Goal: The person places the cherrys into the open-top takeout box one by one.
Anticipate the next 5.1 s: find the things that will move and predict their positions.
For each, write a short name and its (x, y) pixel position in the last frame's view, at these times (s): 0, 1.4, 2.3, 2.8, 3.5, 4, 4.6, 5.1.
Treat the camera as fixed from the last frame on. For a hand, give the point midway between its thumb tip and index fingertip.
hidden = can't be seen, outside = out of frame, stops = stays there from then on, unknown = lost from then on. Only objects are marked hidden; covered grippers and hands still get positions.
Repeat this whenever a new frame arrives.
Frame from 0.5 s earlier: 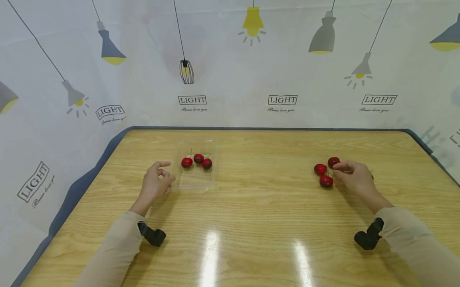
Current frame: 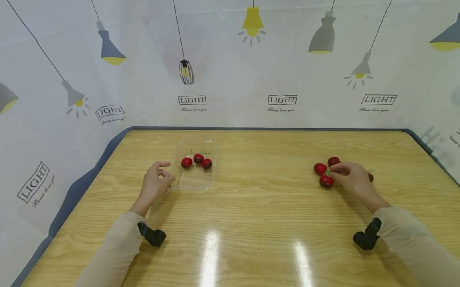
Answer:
bright red cherry: (320, 169) (317, 170) (315, 170) (312, 170) (307, 169) (302, 169) (287, 164) (275, 163)
right hand: (326, 170) (320, 174) (318, 166) (315, 163) (308, 160) (304, 160) (290, 156) (278, 155)

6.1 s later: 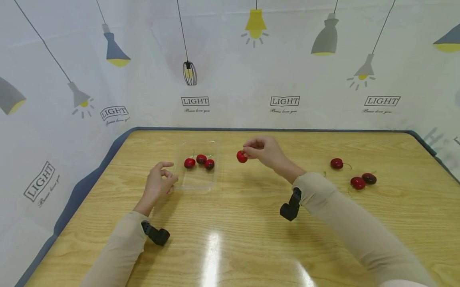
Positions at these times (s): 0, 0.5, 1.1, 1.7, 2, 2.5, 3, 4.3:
bright red cherry: (242, 156) (224, 156) (212, 157) (207, 161) (199, 162) (189, 170) (188, 173) (187, 176)
right hand: (244, 149) (226, 148) (213, 148) (207, 152) (201, 154) (192, 161) (189, 163) (199, 153)

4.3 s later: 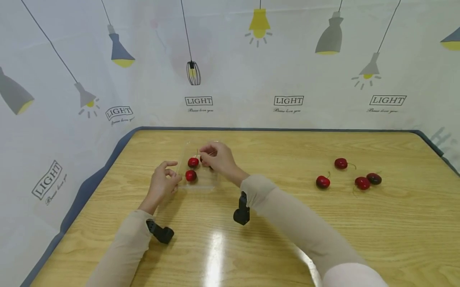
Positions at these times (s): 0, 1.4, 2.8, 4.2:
red cherry with dark end: (323, 182) (323, 182) (323, 182) (312, 181)
right hand: (203, 153) (274, 161) (325, 167) (319, 175)

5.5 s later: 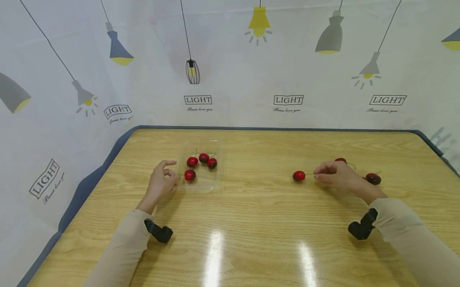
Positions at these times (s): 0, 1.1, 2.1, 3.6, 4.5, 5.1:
red cherry with dark end: (299, 176) (301, 173) (270, 169) (212, 161) (202, 163) (196, 166)
right hand: (311, 174) (303, 161) (273, 156) (214, 146) (203, 149) (200, 151)

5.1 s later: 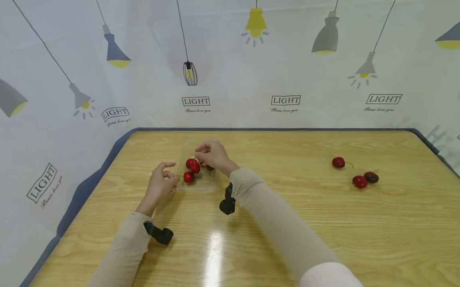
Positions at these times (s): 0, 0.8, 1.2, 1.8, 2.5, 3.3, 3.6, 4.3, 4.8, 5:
right hand: (199, 152) (196, 155) (199, 152) (203, 147) (211, 147) (252, 155) (273, 155) (318, 148) (339, 145) (342, 147)

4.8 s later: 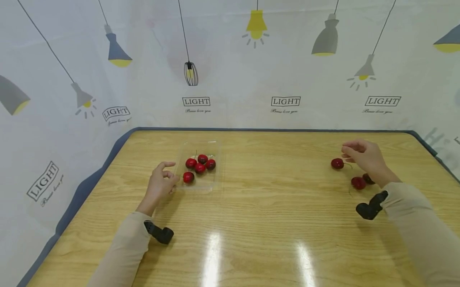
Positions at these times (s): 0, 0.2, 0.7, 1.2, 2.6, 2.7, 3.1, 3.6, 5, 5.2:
dark red cherry: (337, 163) (337, 163) (337, 163) (337, 163) (334, 163) (333, 163) (332, 163) (329, 164) (323, 163) (322, 164)
right hand: (338, 146) (341, 148) (341, 155) (336, 158) (330, 161) (330, 162) (330, 162) (330, 164) (324, 161) (322, 160)

